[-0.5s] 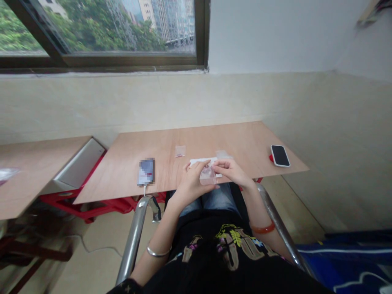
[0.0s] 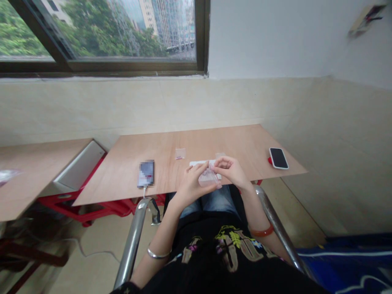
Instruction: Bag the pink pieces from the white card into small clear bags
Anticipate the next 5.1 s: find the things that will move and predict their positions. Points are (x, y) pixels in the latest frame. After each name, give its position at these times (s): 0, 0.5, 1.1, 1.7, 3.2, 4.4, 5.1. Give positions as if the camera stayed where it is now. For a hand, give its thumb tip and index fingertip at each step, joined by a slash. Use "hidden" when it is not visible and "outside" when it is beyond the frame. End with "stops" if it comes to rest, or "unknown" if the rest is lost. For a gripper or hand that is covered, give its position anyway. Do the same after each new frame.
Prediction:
small clear plastic bag: (209, 176) (207, 176) (198, 170) (199, 169) (202, 156) (195, 153) (199, 156)
small pink piece: hidden hidden hidden (207, 176) (207, 143) hidden hidden
left hand: (218, 187)/(213, 164) (218, 188)/(215, 166) (206, 172)/(202, 164) (206, 174)/(201, 161) (210, 158)/(206, 146) (202, 155)/(199, 147) (207, 158)/(204, 150)
right hand: (212, 169)/(216, 168) (209, 181)/(208, 176) (213, 168)/(212, 166) (208, 177)/(208, 176) (210, 143)/(208, 144) (218, 165)/(217, 166) (208, 148)/(205, 148)

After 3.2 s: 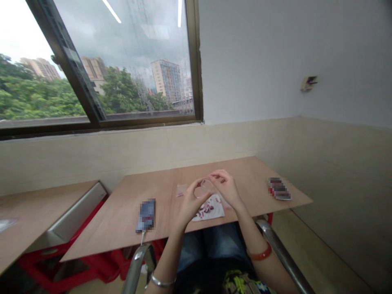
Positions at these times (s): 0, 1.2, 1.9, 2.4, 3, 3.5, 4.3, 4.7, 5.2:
small pink piece: hidden hidden hidden hidden hidden (218, 189) (211, 182) hidden hidden
left hand: (211, 191)/(207, 180) (203, 189)/(201, 181) (208, 191)/(205, 184) (207, 192)/(204, 184) (206, 192)/(204, 185) (209, 194)/(207, 186) stops
right hand: (210, 177)/(209, 178) (222, 200)/(221, 200) (209, 182)/(207, 182) (218, 199)/(217, 197) (219, 203)/(219, 202) (218, 189)/(217, 189) (212, 185)/(211, 184) (219, 204)/(221, 201) (219, 196)/(218, 196)

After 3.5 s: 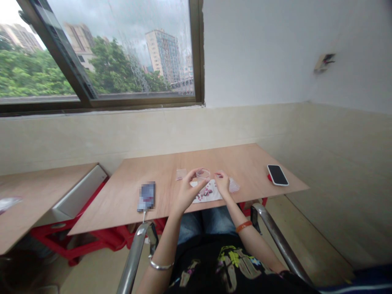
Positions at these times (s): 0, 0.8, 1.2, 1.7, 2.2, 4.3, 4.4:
small clear plastic bag: (202, 176) (201, 176) (201, 177) (201, 179) (203, 180) (193, 182) (194, 181)
small pink piece: (216, 174) (209, 167) hidden hidden hidden hidden hidden
left hand: (208, 179)/(205, 171) (206, 179)/(203, 172) (206, 180)/(204, 173) (206, 180)/(204, 173) (209, 183)/(207, 174) (199, 185)/(196, 176) (200, 185)/(197, 176)
right hand: (216, 174)/(215, 174) (210, 170)/(210, 170) (217, 188)/(218, 185) (217, 180)/(216, 180) (208, 173)/(208, 173) unknown

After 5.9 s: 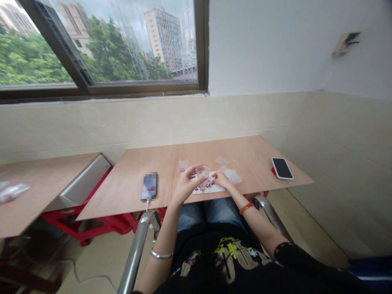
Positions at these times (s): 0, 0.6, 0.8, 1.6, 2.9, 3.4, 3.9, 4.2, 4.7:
small clear plastic bag: (202, 173) (202, 173) (203, 173) (202, 174) (202, 174) (204, 176) (205, 177) (207, 178) (209, 179)
small pink piece: hidden (213, 172) (211, 164) (206, 163) hidden hidden hidden hidden hidden
right hand: (215, 179)/(213, 177) (213, 174)/(211, 175) (210, 166)/(209, 166) (207, 163)/(206, 165) (214, 185)/(215, 185) (208, 164)/(210, 164) (210, 170)/(208, 167) (208, 187)/(209, 165) (209, 178)/(204, 172)

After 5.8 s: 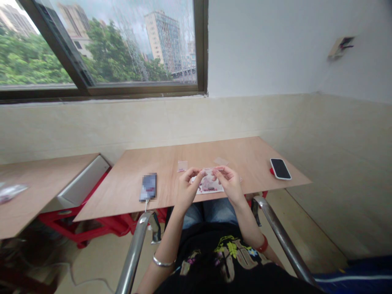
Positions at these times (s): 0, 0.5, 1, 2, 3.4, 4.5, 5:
small clear plastic bag: (209, 179) (208, 181) (209, 180) (210, 178) (211, 175) (188, 167) (183, 165)
left hand: (204, 172)/(205, 175) (207, 172)/(207, 176) (207, 172)/(208, 176) (205, 172)/(205, 176) (214, 182)/(218, 185) (189, 177)/(187, 174) (180, 168)/(179, 168)
right hand: (213, 171)/(212, 172) (209, 174)/(209, 172) (210, 173)/(210, 172) (216, 167)/(212, 170) (220, 165)/(215, 167) (195, 173)/(196, 174) unknown

